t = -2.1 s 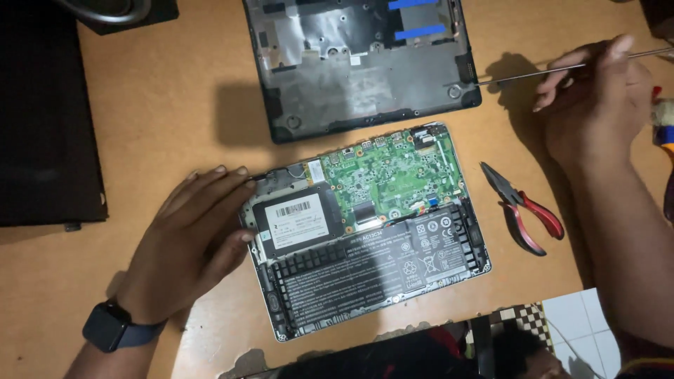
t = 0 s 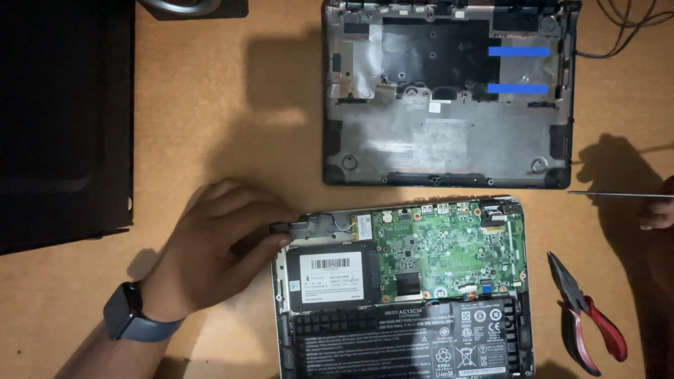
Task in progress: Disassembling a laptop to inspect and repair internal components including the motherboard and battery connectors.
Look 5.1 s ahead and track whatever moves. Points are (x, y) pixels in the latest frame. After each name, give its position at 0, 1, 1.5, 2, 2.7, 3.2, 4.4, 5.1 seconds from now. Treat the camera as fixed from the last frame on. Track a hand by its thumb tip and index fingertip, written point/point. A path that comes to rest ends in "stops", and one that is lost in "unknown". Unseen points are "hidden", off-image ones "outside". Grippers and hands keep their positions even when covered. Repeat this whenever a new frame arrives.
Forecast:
black laptop bottom cover: (448, 95) (448, 95) (448, 95) (448, 95) (448, 95) (448, 95) (482, 134) (312, 170)
long red-handled screwdriver: (637, 195) (655, 176) (663, 153) outside outside outside outside outside
left hand: (287, 237)/(293, 217) (294, 229)/(301, 210) (294, 234)/(303, 218) (282, 227)/(288, 222) (283, 225)/(292, 220) (307, 248)/(319, 241) (350, 130)/(323, 161) (107, 246)/(124, 210)
right hand: (661, 187)/(658, 188) outside/(662, 177) outside outside outside outside outside (657, 173)/(643, 139)

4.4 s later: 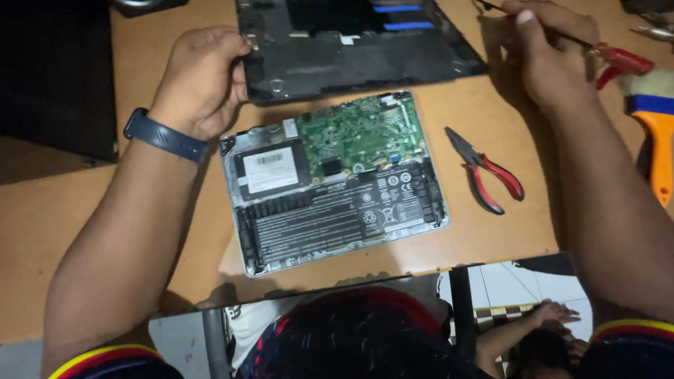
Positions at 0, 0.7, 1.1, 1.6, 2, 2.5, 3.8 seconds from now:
black laptop bottom cover: (353, 37) (222, 64) (186, 175) (179, 217) (258, 83) (513, 6) (389, 30)
long red-handled screwdriver: (574, 39) (526, 62) (491, 68) (488, 80) (494, 118) stops
left hand: (252, 46)/(230, 62) (85, 130)/(96, 110) (75, 322)/(77, 210) (68, 237)/(89, 195) (80, 127)/(85, 78) (333, 84)/(361, 65) (390, 138)/(397, 129)
right hand: (528, 16)/(513, 17) (491, 40)/(481, 22) (485, 52)/(470, 32) (481, 56)/(473, 38) (547, 40)/(456, 19) outside (593, 0)/(583, 2)

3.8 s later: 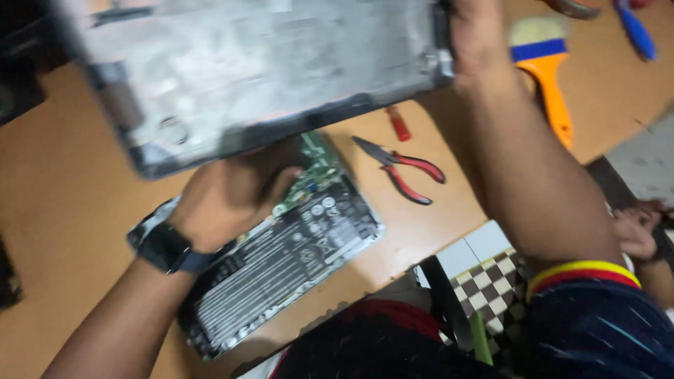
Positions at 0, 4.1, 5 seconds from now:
black laptop bottom cover: (269, 58) (296, 187) (321, 144)
left hand: (294, 173)/(301, 160) (301, 327)/(312, 283) outside
right hand: outside (379, 84)/(315, 76) (335, 133)/(321, 117)

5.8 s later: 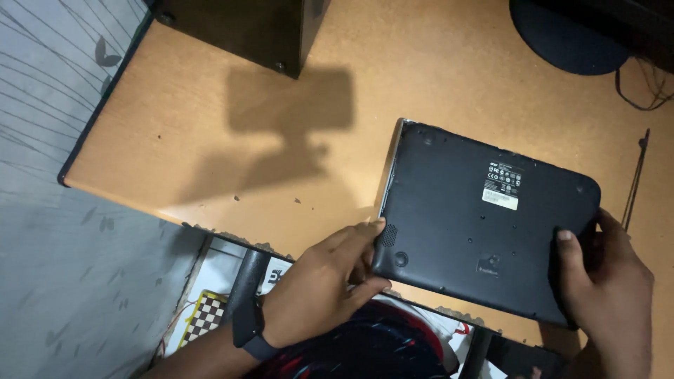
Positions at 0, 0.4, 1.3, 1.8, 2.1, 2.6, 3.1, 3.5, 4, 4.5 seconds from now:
black laptop bottom cover: (489, 221) (485, 214) (483, 214) (483, 214) (486, 214) (487, 215) (486, 210) (503, 214) (488, 215) (497, 224)
laptop body with motherboard and battery: (392, 174) (392, 174) hidden hidden hidden (492, 217) (489, 213) (508, 217) (490, 218) (502, 223)
left hand: (384, 284)/(385, 224) (386, 278)/(380, 218) (386, 276)/(382, 203) (393, 277)/(398, 207) (399, 256)/(391, 190) (398, 241)/(395, 186) (387, 247)/(385, 185) (386, 246)/(384, 181) (379, 248)/(384, 177) (413, 190)/(414, 161)
right hand: (566, 233)/(593, 211) (560, 224)/(581, 204) (555, 228)/(583, 204) (557, 225)/(590, 203) (559, 234)/(582, 214) (560, 239)/(574, 221) (553, 261)/(592, 229) (594, 263)/(600, 239) (553, 270)/(538, 238) (565, 303)/(558, 253)

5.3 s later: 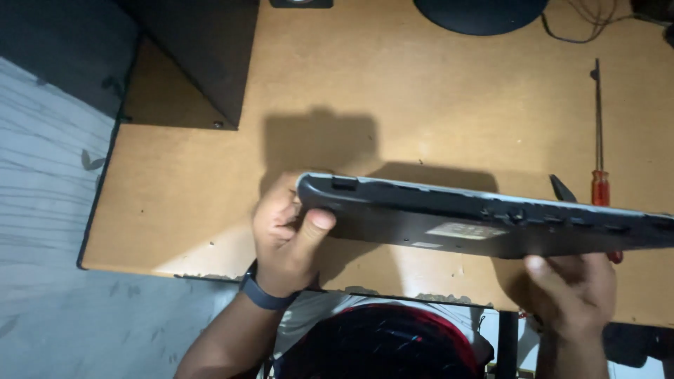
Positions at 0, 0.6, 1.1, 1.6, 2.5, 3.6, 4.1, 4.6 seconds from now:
black laptop bottom cover: (474, 223) (486, 243) (490, 247) (482, 251) (429, 238) (448, 263) (448, 267) (451, 275)
laptop body with motherboard and battery: (484, 198) (485, 229) (489, 234) (482, 235) (429, 222) (425, 242) (425, 244) (424, 249)
left hand: (325, 214)/(327, 187) (392, 251)/(373, 208) (389, 262)/(372, 221) (403, 272)/(389, 221) (394, 267)/(363, 214) (371, 282)/(369, 240) (381, 291)/(364, 241) (385, 299)/(377, 262)
right hand: (540, 262)/(550, 234) (619, 254)/(641, 225) (627, 233)/(618, 229) (607, 274)/(619, 240) (428, 259)/(448, 220) (414, 277)/(465, 243) (412, 280)/(465, 249) (414, 292)/(463, 263)

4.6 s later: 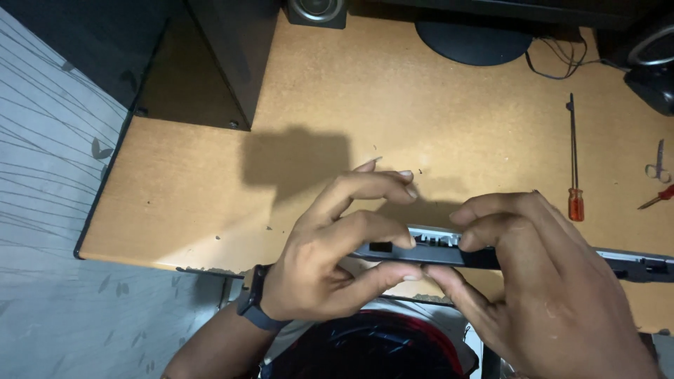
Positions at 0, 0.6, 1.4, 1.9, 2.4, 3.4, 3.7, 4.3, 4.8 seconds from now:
black laptop bottom cover: (469, 258) (605, 256) (599, 269) (459, 252) (420, 245) (449, 228) (452, 229) (424, 254) (520, 265)
laptop body with motherboard and battery: (444, 236) (425, 222) (415, 231) (412, 224) (412, 220) (446, 214) (447, 216) (419, 243) (523, 249)
left hand: (415, 273)/(408, 241) (422, 265)/(397, 227) (419, 283)/(393, 243) (414, 278)/(388, 238) (413, 266)/(387, 235) (377, 233)/(369, 192) (379, 238)/(388, 204) (409, 265)/(400, 231) (422, 260)/(412, 235)
right hand: (428, 280)/(475, 251) (421, 272)/(432, 234) (422, 276)/(422, 248) (442, 269)/(424, 237) (443, 267)/(422, 242) (444, 246)/(457, 208) (442, 248)/(458, 215) (417, 260)/(428, 227) (666, 299)/outside

